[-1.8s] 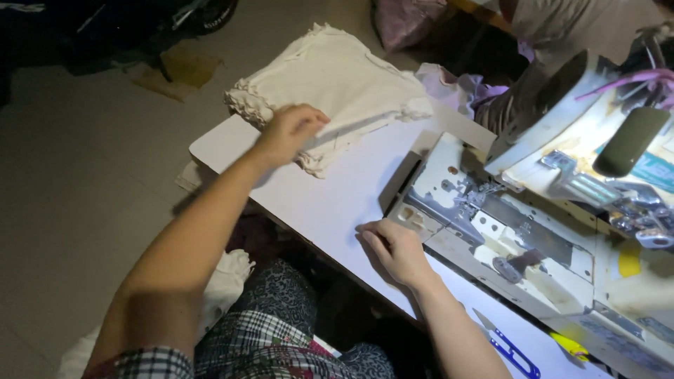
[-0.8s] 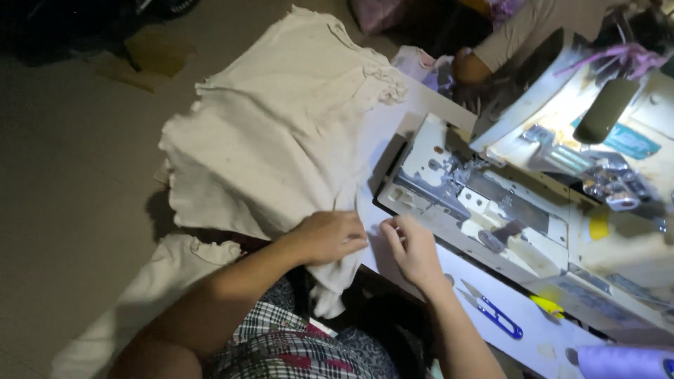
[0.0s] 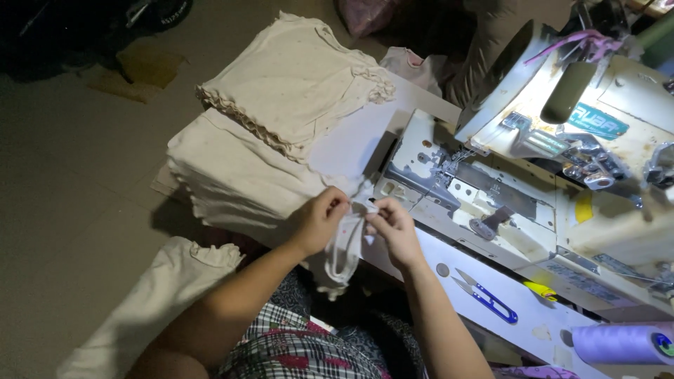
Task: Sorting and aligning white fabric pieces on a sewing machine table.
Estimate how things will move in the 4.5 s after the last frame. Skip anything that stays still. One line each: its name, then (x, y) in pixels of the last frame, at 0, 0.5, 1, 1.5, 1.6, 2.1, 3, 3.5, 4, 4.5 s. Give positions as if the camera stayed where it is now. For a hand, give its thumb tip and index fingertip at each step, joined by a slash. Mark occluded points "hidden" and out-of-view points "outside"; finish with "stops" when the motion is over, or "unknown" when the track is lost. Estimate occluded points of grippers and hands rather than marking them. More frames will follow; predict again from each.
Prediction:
white dotted ruffled shirt: (269, 195) (360, 264) (345, 248) (354, 157) (353, 165) (376, 200) (395, 184) (396, 179) (409, 154) (388, 160)
left hand: (346, 207)/(347, 205) (348, 226)/(358, 211) (306, 163)/(311, 157) (437, 150)/(447, 143) (439, 150)/(444, 148) (436, 158)/(438, 165) (455, 142)/(446, 144) (450, 122)/(445, 130) (422, 203)/(390, 185) (424, 244)/(443, 204)
right hand: (366, 218)/(369, 211) (387, 245)/(391, 219) (369, 213)/(362, 203) (422, 217)/(412, 192) (428, 226)/(414, 197) (442, 221)/(447, 211) (441, 200)/(445, 194) (443, 192)/(443, 188) (437, 194)/(439, 191) (443, 214)/(438, 214)

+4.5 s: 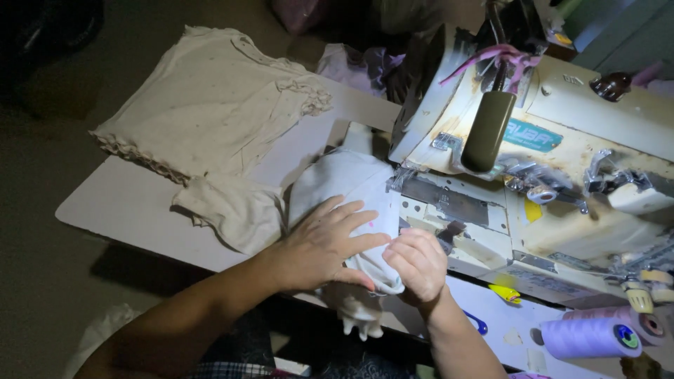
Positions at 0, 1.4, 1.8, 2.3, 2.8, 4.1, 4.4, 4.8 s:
white dotted ruffled shirt: (316, 200) (313, 202) (312, 191) (324, 216) (296, 204) (314, 211) (327, 252) (327, 226)
left hand: (370, 292)/(386, 238) (378, 269)/(383, 234) (377, 240)/(380, 216) (358, 192)/(363, 181) (367, 215)/(363, 222) (388, 272)/(370, 266) (368, 220)/(361, 211) (368, 181)/(371, 171)
right hand: (384, 257)/(381, 255) (380, 252)/(376, 247) (382, 236)/(383, 226) (386, 216)/(387, 208) (397, 266)/(391, 233) (372, 261)/(377, 238) (380, 260)/(380, 248) (380, 232)/(383, 220)

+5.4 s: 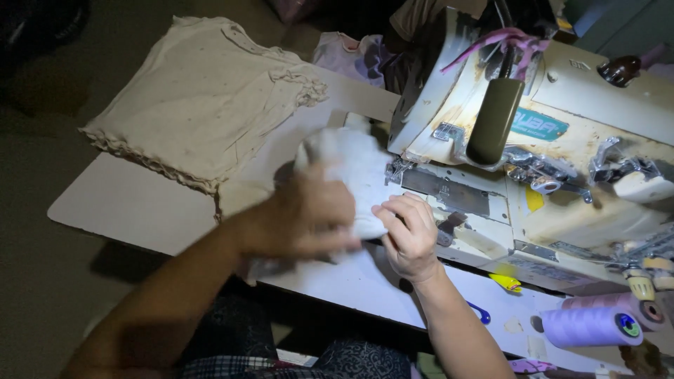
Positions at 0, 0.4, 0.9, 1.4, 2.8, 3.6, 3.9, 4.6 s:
white dotted ruffled shirt: (332, 174) (320, 185) (329, 203) (328, 189) (296, 184) (312, 187) stops
blue thread snips: (480, 313) (480, 313) (480, 313) (480, 313) (389, 202) hidden hidden (393, 218)
left hand: (359, 244)/(330, 236) (371, 236)/(368, 212) (375, 169)/(377, 155) (314, 179)/(309, 179) (369, 170)/(363, 171) (367, 225)/(367, 218) (362, 204)/(366, 215) (381, 202)/(375, 205)
right hand: (376, 223)/(375, 208) (388, 260)/(380, 250) (383, 211)/(386, 204) (401, 221)/(407, 206) (389, 205)/(396, 197) (326, 274)/(333, 264) (398, 270)/(387, 243) (396, 228)/(391, 209)

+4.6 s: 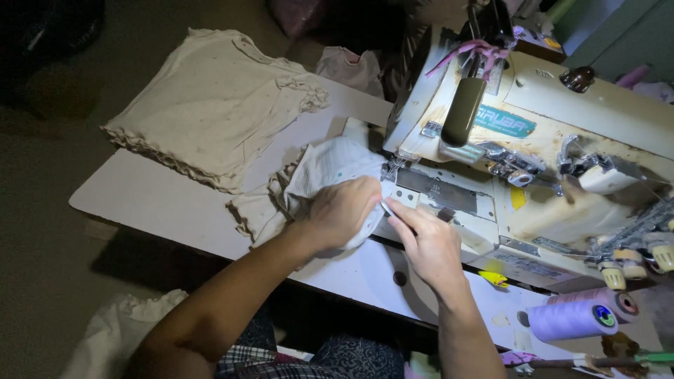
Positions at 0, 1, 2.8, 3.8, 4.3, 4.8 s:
white dotted ruffled shirt: (316, 177) (327, 210) (306, 170) (303, 166) (309, 180) (296, 185)
blue thread snips: (388, 208) hidden (401, 270) (401, 270) (393, 264) (391, 267)
left hand: (377, 194)/(372, 198) (349, 210)/(362, 200) (390, 159)/(403, 135) (363, 131)/(369, 125) (361, 239)/(372, 185) (346, 172)/(350, 176)
right hand: (391, 219)/(386, 203) (379, 252)/(379, 251) unknown

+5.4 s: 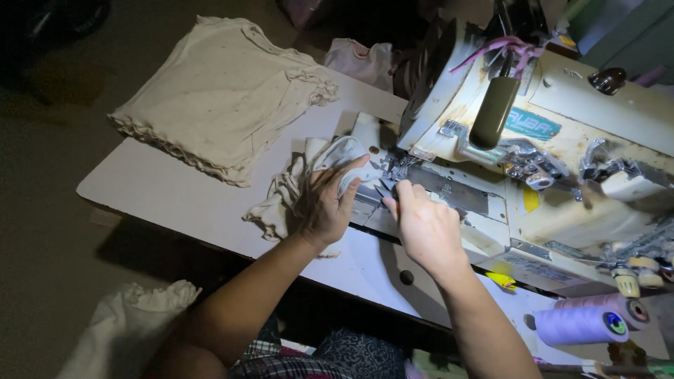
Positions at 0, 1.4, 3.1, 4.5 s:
white dotted ruffled shirt: (305, 184) outside outside (83, 376)
blue thread snips: (388, 191) (451, 296) stops
left hand: (357, 176)/(368, 154) (369, 341)/(362, 337) outside (265, 138)/(257, 139)
right hand: (388, 202)/(402, 196) (366, 364)/(362, 352) (113, 257)/(88, 270) (317, 244)/(320, 252)

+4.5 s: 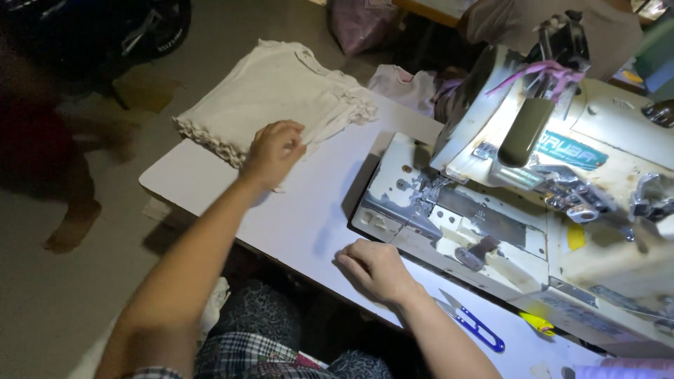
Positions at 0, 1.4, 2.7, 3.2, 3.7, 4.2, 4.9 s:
white dotted ruffled shirt: (274, 100) (244, 186) (320, 337) (263, 179) (298, 195) (320, 186) (323, 186)
left hand: (303, 148)/(295, 148) (323, 231)/(321, 217) (295, 279)/(303, 272) (373, 90)/(384, 96) (418, 171)/(421, 174) (418, 181)/(416, 187) (430, 163)/(421, 164)
right hand: (339, 254)/(341, 262) (329, 259)/(335, 248) (363, 278)/(362, 275) (373, 207)/(371, 184) (398, 245)/(393, 236) (423, 257)/(421, 241) (423, 229)/(424, 225)

